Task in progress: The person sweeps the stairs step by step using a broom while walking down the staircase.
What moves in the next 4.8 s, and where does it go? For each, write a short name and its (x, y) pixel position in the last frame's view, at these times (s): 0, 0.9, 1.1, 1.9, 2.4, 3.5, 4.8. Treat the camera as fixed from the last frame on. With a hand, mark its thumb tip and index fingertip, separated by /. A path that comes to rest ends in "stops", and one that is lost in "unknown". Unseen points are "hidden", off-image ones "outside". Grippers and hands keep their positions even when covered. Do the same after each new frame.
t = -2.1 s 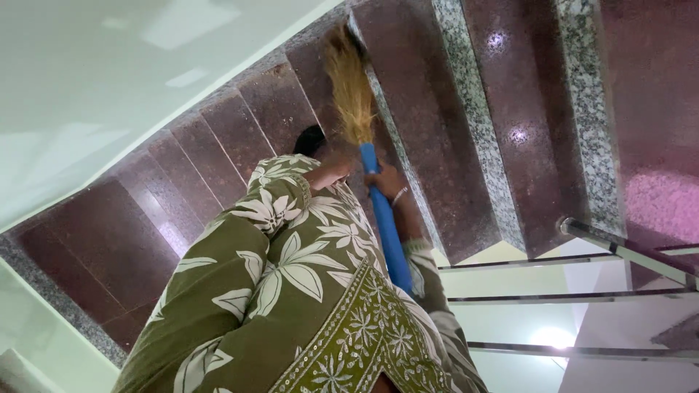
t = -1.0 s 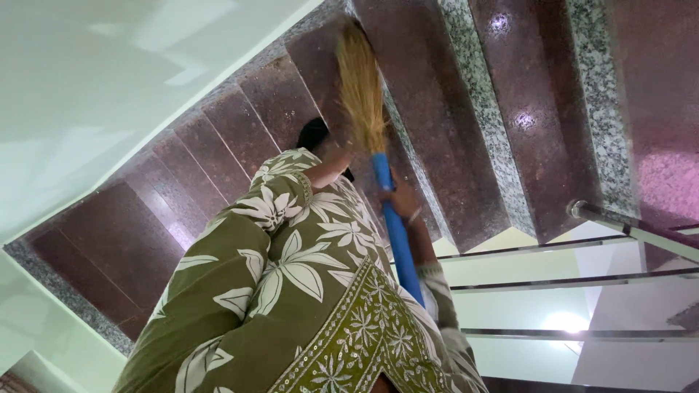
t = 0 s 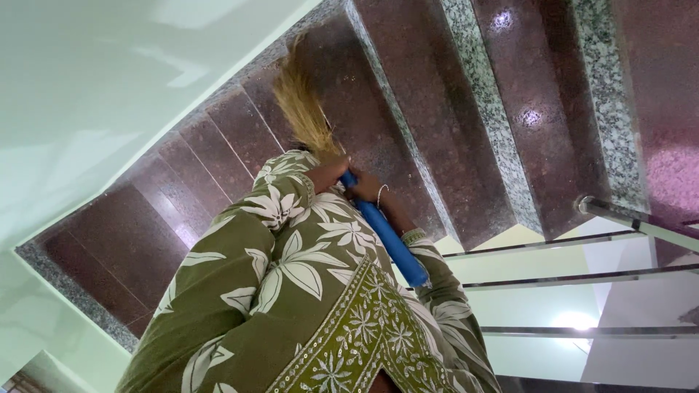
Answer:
grass broom with blue handle: (341, 169) (373, 159) (360, 154) (340, 174) (358, 177) (331, 159) (343, 172)
left hand: (352, 167)/(351, 167) (336, 144)/(324, 143) (363, 161)/(361, 173) (346, 162)/(345, 169) (345, 153)/(347, 154) (346, 151)/(350, 166) (356, 167)/(356, 181)
right hand: (346, 196)/(345, 166) (374, 192)/(377, 168) (359, 178)/(358, 169) (345, 201)/(345, 172) (360, 218)/(366, 182) (334, 189)/(335, 164) (344, 196)/(346, 187)

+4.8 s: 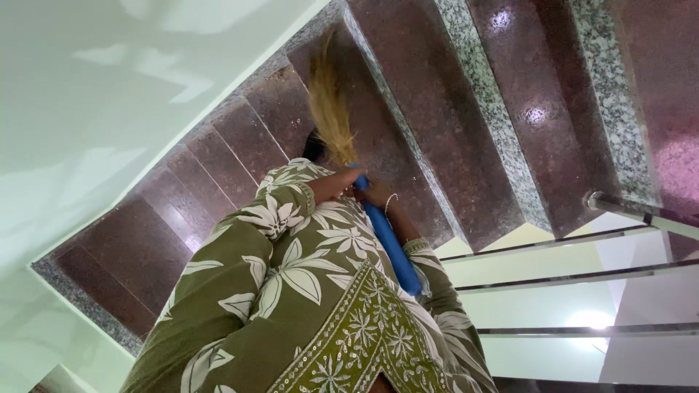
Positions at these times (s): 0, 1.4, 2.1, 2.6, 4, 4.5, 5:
grass broom with blue handle: (356, 172) (390, 212) (347, 175) (349, 175) (351, 207) (386, 279) (382, 250)
left hand: (368, 168)/(368, 182) (360, 176)/(356, 181) (354, 164)/(352, 171) (346, 145)/(333, 145) (367, 208)/(366, 218) (382, 258)/(374, 265) (380, 220)/(374, 222)
right hand: (356, 196)/(358, 188) (381, 243)/(399, 220) (351, 205)/(357, 181) (359, 210)/(364, 182) (357, 240)/(352, 219) (382, 311)/(372, 306) (371, 261)/(366, 260)

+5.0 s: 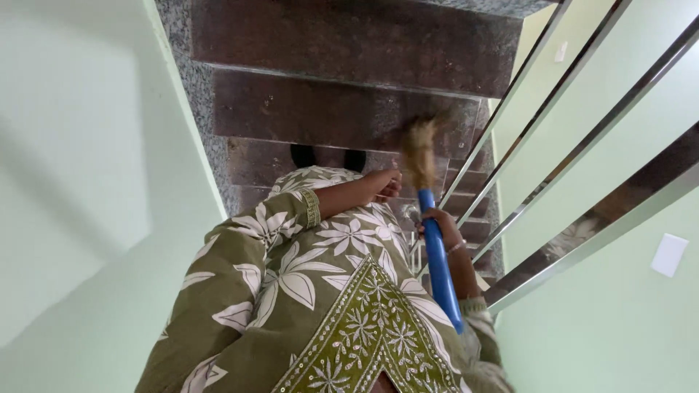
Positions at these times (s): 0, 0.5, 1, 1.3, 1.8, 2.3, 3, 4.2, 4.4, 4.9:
grass broom with blue handle: (426, 198) (380, 167) (369, 162) (419, 183) (452, 199) (402, 183) (355, 167) (394, 152) (381, 147) (365, 140)
left hand: (400, 177)/(398, 182) (372, 146)/(366, 153) (375, 149)/(368, 158) (376, 148)/(366, 151) (377, 150)/(363, 149) (376, 151)/(357, 150) (361, 148)/(360, 157) (357, 146)/(341, 146) (356, 144)/(342, 147) (353, 134)/(340, 147)
right hand: (425, 215)/(421, 217) (382, 188)/(379, 177) (386, 188)/(379, 172) (424, 212)/(424, 192) (442, 218)/(449, 213) (404, 205)/(404, 192) (366, 189)/(363, 172) (398, 183)/(395, 159) (388, 179)/(383, 156) (383, 170)/(380, 145)

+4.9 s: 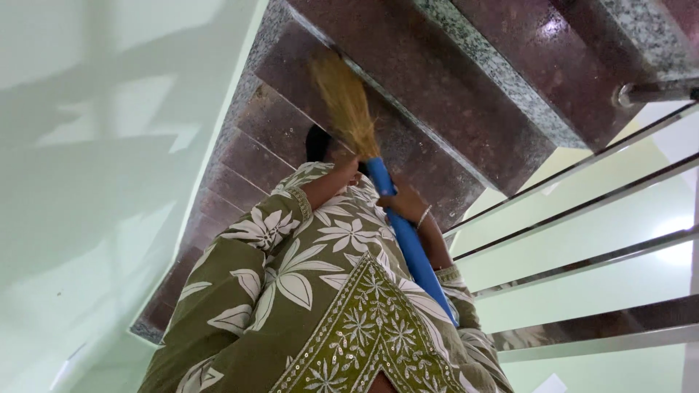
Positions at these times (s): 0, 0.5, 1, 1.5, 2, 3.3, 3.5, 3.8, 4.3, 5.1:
grass broom with blue handle: (376, 166) (394, 174) (382, 153) (376, 160) (385, 150) (366, 155) (366, 158) (369, 162) (373, 168) (384, 160)
left hand: (364, 147)/(345, 152) (367, 156)/(351, 153) (364, 157)/(349, 155) (361, 148)/(346, 151) (358, 146)/(346, 149) (358, 143)/(344, 151) (359, 147)/(344, 155) (366, 144)/(343, 151) (365, 133)/(346, 130) (379, 145)/(372, 150)
right hand: (380, 203)/(386, 176) (397, 202)/(402, 178) (385, 184)/(395, 160) (387, 193)/(390, 163) (390, 185)/(399, 156) (376, 181)/(376, 160) (374, 186)/(374, 163) (376, 190)/(376, 163) (385, 197)/(382, 162) (394, 189)/(398, 163)

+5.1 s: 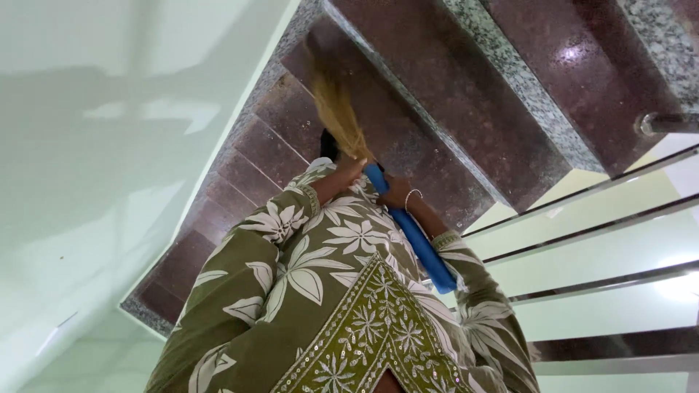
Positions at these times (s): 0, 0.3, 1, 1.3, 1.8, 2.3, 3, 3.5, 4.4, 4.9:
grass broom with blue handle: (371, 171) (373, 167) (399, 186) (369, 175) (380, 184) (408, 215) (384, 176) (382, 173) (378, 175) (382, 165)
left hand: (368, 156)/(361, 160) (369, 154)/(365, 156) (371, 162)/(367, 163) (369, 162)/(367, 171) (384, 167)/(384, 176) (425, 212)/(416, 212) (401, 167)/(392, 175) (396, 159)/(392, 169) (397, 167)/(393, 174) (396, 151)/(389, 162)
right hand: (378, 202)/(384, 177) (380, 200)/(384, 171) (398, 213)/(409, 194) (375, 205)/(379, 183) (381, 231)/(393, 192) (382, 252)/(412, 234) (373, 204)/(393, 182) (379, 203)/(391, 172) (373, 204)/(372, 198) (381, 193)/(377, 184)

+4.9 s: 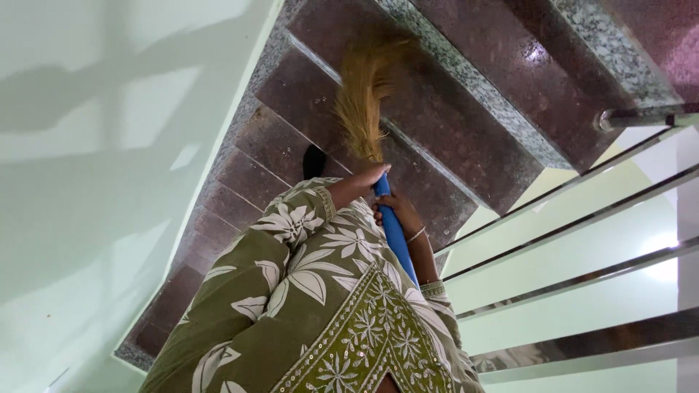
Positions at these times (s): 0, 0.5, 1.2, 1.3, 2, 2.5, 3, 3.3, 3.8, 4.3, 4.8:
grass broom with blue handle: (379, 176) (411, 164) (425, 154) (429, 153) (426, 151) (409, 158) (400, 158) (399, 164) (405, 177) (420, 216) (413, 203)
left hand: (392, 164)/(386, 174) (421, 148)/(419, 155) (434, 145)/(437, 155) (438, 147)/(439, 154) (431, 142)/(434, 150) (421, 143)/(421, 153) (411, 152)/(406, 161) (405, 160)/(402, 170) (414, 167)/(409, 177) (429, 219)/(416, 221) (418, 217)/(405, 213)
right hand: (379, 199)/(375, 191) (413, 200)/(411, 180) (433, 201)/(441, 164) (435, 204)/(442, 167) (429, 198)/(437, 166) (413, 192)/(416, 188) (410, 197)/(406, 180) (410, 201)/(405, 179) (414, 221)/(419, 188) (405, 253)/(434, 229) (394, 231)/(414, 217)

